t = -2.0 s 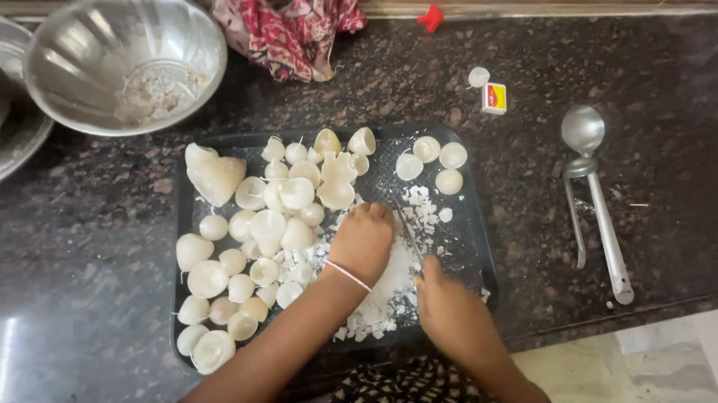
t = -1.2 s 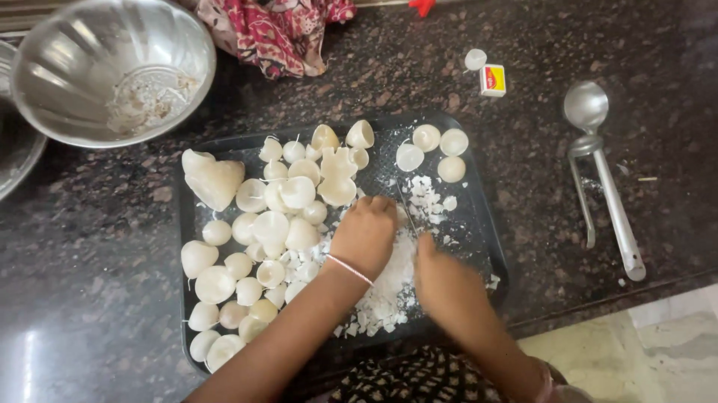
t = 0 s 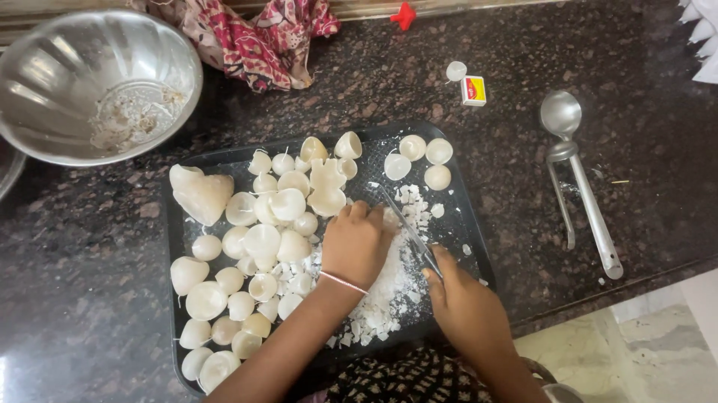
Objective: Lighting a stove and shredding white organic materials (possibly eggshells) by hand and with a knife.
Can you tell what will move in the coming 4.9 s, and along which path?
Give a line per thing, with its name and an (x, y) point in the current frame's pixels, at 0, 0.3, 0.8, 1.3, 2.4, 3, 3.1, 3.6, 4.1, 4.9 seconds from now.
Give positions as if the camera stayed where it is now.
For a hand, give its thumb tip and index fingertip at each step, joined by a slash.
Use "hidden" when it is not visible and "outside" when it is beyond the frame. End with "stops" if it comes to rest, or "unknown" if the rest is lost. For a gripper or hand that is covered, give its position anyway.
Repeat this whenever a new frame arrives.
dark-handled knife: (415, 236) (414, 234) (413, 241) (399, 214) (400, 212) (420, 241) (402, 209) (410, 226) (418, 236) (405, 209)
left hand: (387, 227)/(380, 207) (386, 227)/(381, 221) (384, 227)/(379, 228) (385, 228)/(380, 228) (380, 229)/(384, 222) stops
right hand: (430, 275)/(437, 247) (429, 273)/(435, 240) (421, 273)/(428, 245) (416, 253)/(421, 228) (418, 249)/(421, 233) (427, 268)/(432, 254) (422, 249)/(425, 239) (426, 264)/(428, 250) (433, 269)/(435, 260) (419, 245)/(424, 231)

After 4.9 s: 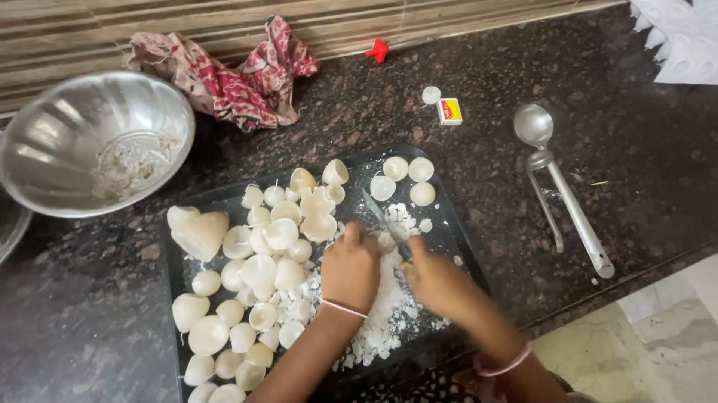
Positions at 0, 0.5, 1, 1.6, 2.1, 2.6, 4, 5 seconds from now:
dark-handled knife: (393, 233) (440, 251) (441, 265) (439, 242) (439, 250) (452, 232) (395, 317) (407, 317)
small shaved white shell piece: (385, 241) (380, 239) (359, 222) (343, 226) (341, 249) (350, 249) (221, 315) (289, 300)
pile of white shavings: (386, 305) (386, 305) (380, 293) (381, 301) (385, 305) (383, 290) (356, 342) (365, 321)
small white half shell: (383, 187) (394, 190) (403, 192) stops
left hand: (377, 250)/(374, 246) (379, 248)/(370, 230) (362, 232)/(346, 215) (347, 241)/(329, 219) (351, 259)/(323, 248) (362, 261)/(335, 252) (238, 324)/(204, 321) (299, 315)/(276, 300)
right hand: (409, 266)/(413, 252) (444, 283)/(458, 269) (448, 284)/(455, 266) (450, 267)/(456, 247) (461, 272)/(463, 249) (464, 259)/(473, 239) (415, 338)/(410, 301) (421, 346)/(435, 317)

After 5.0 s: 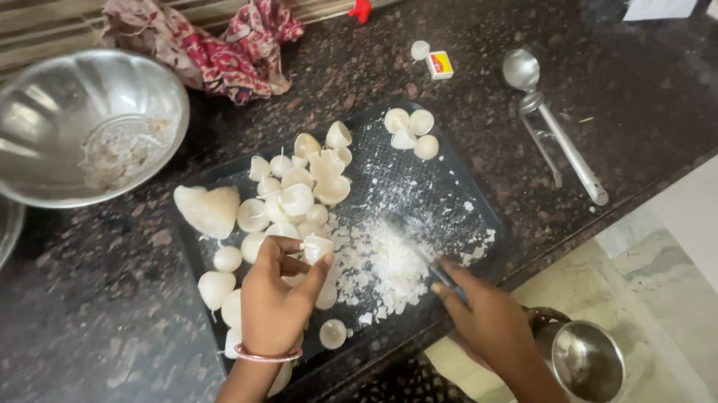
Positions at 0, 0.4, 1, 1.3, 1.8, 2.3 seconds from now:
dark-handled knife: (426, 259) (438, 226) (499, 257) (536, 263) (515, 267) (495, 270)
small shaved white shell piece: (316, 249) (317, 247) (330, 234) (355, 235) (353, 235) (362, 233)
pile of white shavings: (390, 262) (391, 265) (405, 264) stops
left hand: (329, 261)/(302, 251) (331, 256)/(304, 249) (342, 243)/(315, 238) (364, 246)/(337, 237) (363, 246)/(336, 234) (369, 244)/(345, 224)
right hand: (444, 281)/(452, 255) (450, 255)/(457, 230) (509, 282)/(516, 261) (551, 309)/(553, 284) (543, 333)/(543, 316) (512, 315)/(516, 295)

